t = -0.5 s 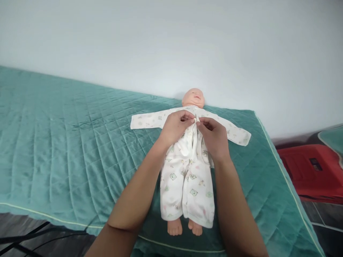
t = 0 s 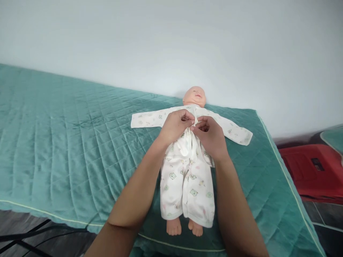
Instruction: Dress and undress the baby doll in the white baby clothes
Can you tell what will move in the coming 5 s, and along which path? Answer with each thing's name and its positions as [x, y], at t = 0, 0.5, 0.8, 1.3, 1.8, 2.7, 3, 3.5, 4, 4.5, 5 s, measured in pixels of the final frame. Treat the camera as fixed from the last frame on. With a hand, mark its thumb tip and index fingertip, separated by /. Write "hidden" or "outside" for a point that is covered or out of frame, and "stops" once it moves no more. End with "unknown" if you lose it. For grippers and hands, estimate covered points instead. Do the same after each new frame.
left hand: [194, 121]/[194, 121] [197, 122]/[197, 116] [192, 121]/[195, 119] [191, 123]/[196, 121] [191, 134]/[191, 137] [194, 140]/[194, 137] [192, 139]/[191, 136] [193, 138]/[192, 136] [189, 139]/[192, 136] [188, 139]/[190, 139] [187, 138]/[187, 142]
right hand: [192, 128]/[196, 121] [193, 129]/[196, 121] [192, 129]/[197, 119] [197, 135]/[203, 137] [199, 134]/[207, 145] [194, 136]/[196, 147] [196, 131]/[196, 139] [197, 128]/[196, 136] [196, 128]/[196, 136] stops

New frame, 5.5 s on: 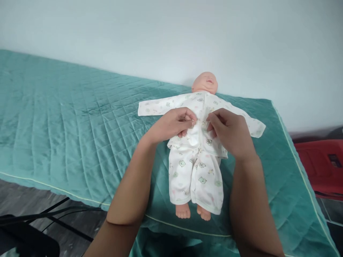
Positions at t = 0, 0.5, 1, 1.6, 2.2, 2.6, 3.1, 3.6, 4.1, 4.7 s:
white printed baby pants: [195, 178] [195, 178] [195, 178] [195, 178] [195, 178] [195, 178] [195, 178] [200, 199] [200, 206] [203, 207]
left hand: [197, 125]/[197, 124] [181, 109]/[180, 110] [165, 100]/[167, 101] [167, 104]/[169, 104] [168, 144]/[172, 139] [172, 152]/[172, 149] [169, 158]/[170, 152] [192, 152]/[196, 149] [172, 190]/[177, 184] [169, 210]/[172, 211]
right hand: [211, 116]/[211, 127] [179, 145]/[177, 145] [183, 143]/[179, 148] [178, 153]/[180, 161] [227, 162]/[229, 152] [224, 160]/[223, 164] [228, 166]/[228, 150] [210, 153]/[200, 137] [212, 205]/[203, 192] [199, 216]/[192, 211]

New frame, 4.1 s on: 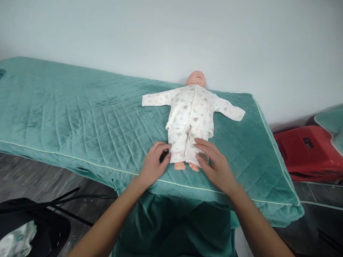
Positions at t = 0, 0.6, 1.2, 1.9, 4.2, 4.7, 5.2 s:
white cloth with teal print: [19, 241] [19, 241] [19, 241] [19, 241] hidden [244, 133] [257, 140]
left hand: [169, 153]/[173, 149] [167, 166]/[170, 166] [184, 170]/[188, 163] [188, 167]/[190, 166] unknown
right hand: [198, 156]/[191, 148] [189, 166]/[184, 164] [205, 174]/[204, 163] [211, 174]/[207, 174] [185, 179]/[196, 132] [250, 136]/[269, 117] [253, 143]/[272, 128]

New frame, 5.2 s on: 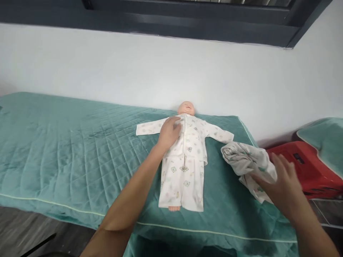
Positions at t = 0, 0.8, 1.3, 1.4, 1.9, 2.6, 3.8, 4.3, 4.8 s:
white printed baby shirt: [187, 137] [183, 135] [183, 138] [184, 138] [184, 137] [183, 138] [182, 136] [168, 137] [161, 136]
white cloth with teal print: [250, 166] [238, 157] stops
left hand: [179, 124]/[182, 119] [182, 117]/[188, 115] [184, 122]/[188, 124] [185, 123]/[188, 124] [186, 125]/[186, 125] [183, 136]/[186, 137] [184, 137]/[186, 137] [167, 123]/[166, 123] [155, 124]/[155, 120]
right hand: [246, 172]/[260, 155] [186, 121]/[184, 118] [189, 129]/[189, 124] [189, 131]/[188, 126] [188, 132]/[189, 125] [186, 136]/[191, 123] [184, 133]/[189, 133] [199, 127]/[202, 129] [212, 130]/[216, 126]

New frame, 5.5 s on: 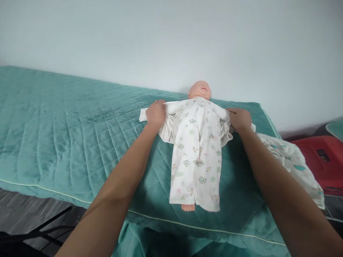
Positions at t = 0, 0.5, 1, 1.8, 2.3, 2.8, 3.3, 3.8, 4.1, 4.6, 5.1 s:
white printed baby shirt: [168, 129] [169, 130] [170, 129] [171, 132] [169, 129] [225, 132] [225, 133] [223, 132] [223, 133] [222, 129] [159, 122]
baby doll: [198, 129] [198, 132] [201, 133] [203, 133] [200, 131] [200, 131] [196, 133] [194, 134] [194, 134] [190, 132] [191, 136]
left hand: [164, 106]/[167, 103] [166, 106]/[167, 106] [161, 106]/[163, 104] [167, 113]/[168, 101] [166, 113]/[165, 103] [188, 109]/[195, 102] [225, 117]/[223, 115] [219, 118]/[221, 115] [222, 117]/[223, 114] [213, 107]/[217, 102] [217, 114]/[218, 107]
right hand: [233, 114]/[226, 110] [174, 112]/[169, 110] [172, 113]/[171, 108] [171, 111]/[169, 105] [224, 114]/[223, 108] [229, 114]/[227, 111] [229, 113]/[229, 113] [232, 115]/[232, 115] [233, 114]/[233, 115] [238, 114]/[238, 115] [242, 113]/[243, 111]

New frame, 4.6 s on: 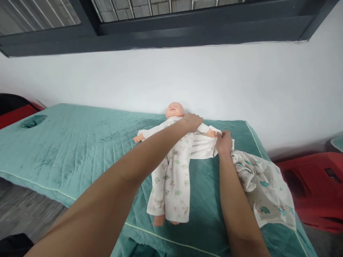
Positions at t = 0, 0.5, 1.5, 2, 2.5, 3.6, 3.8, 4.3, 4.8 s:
white printed baby shirt: [204, 146] [150, 142] stops
white printed baby pants: [173, 175] [173, 175] [173, 175] [169, 170] [166, 176] [168, 184] [169, 183] [170, 184] [172, 182]
left hand: [194, 128]/[198, 123] [198, 133]/[200, 127] [162, 130]/[166, 132] [177, 129]/[178, 123] [174, 133]/[175, 133] [168, 154]/[163, 154] [168, 153]/[164, 153] [166, 152]/[162, 154] [163, 160]/[161, 161]
right hand: [219, 133]/[220, 133] [221, 132]/[223, 130] [193, 131]/[195, 138] [180, 128]/[184, 124] [176, 133]/[182, 138] [178, 154]/[185, 162] [182, 158]/[187, 162] [180, 171]/[190, 160] [189, 165]/[190, 159]

